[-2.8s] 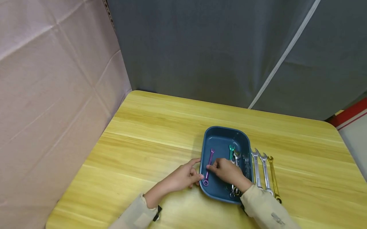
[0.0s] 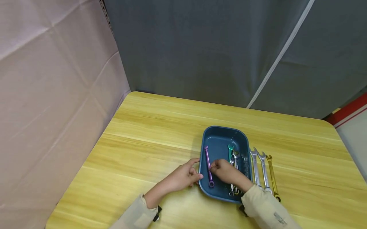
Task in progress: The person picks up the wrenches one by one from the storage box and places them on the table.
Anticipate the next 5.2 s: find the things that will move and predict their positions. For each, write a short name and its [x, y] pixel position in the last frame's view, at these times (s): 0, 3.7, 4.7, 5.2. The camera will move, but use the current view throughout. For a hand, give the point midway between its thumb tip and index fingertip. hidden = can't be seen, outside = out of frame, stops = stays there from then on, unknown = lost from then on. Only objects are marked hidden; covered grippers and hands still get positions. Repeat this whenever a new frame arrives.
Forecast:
purple combination wrench: [209, 167] [280, 178] stops
right hand: [211, 173] [285, 186] unknown

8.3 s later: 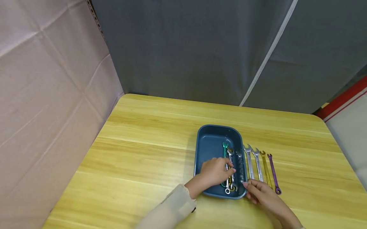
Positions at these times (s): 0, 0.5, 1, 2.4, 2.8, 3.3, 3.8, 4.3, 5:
small silver combination wrench: [227, 175] [227, 175] [227, 175] [228, 164] [221, 152] [202, 145] [189, 148] [191, 153] [190, 155]
left hand: [236, 171] [231, 176] [227, 178] [230, 167] [223, 155] [203, 147] [190, 150] [191, 156] [190, 158]

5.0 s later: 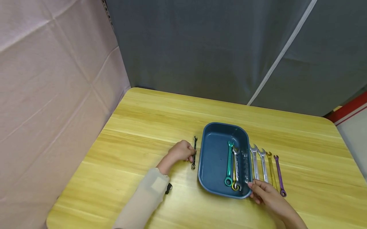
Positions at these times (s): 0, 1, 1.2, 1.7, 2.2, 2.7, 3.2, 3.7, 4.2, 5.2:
left hand: [194, 155] [193, 154] [194, 152] [202, 142] [221, 147] [231, 155] [238, 164] [236, 172] [237, 174] [237, 175]

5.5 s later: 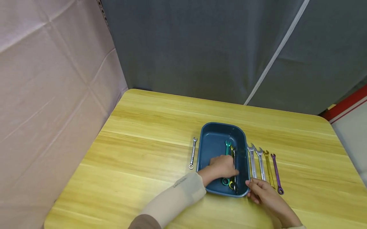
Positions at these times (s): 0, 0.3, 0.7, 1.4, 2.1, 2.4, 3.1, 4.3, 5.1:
silver double open-end wrench: [235, 169] [236, 170] [236, 167] [235, 152] [215, 145] [202, 143] [182, 143] [181, 149] [185, 151]
left hand: [235, 175] [236, 175] [236, 171] [236, 158] [215, 149] [202, 147] [182, 147] [180, 153] [184, 155]

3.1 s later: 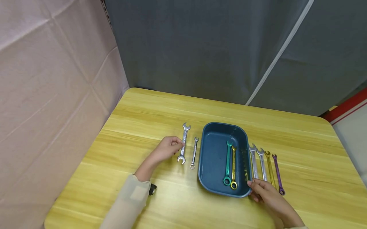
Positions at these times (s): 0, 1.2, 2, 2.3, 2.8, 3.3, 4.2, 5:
silver double open-end wrench: [184, 143] [182, 149] [186, 150] stops
left hand: [184, 147] [182, 153] [185, 155] [185, 156] [184, 156] [183, 155] [193, 144] [225, 149]

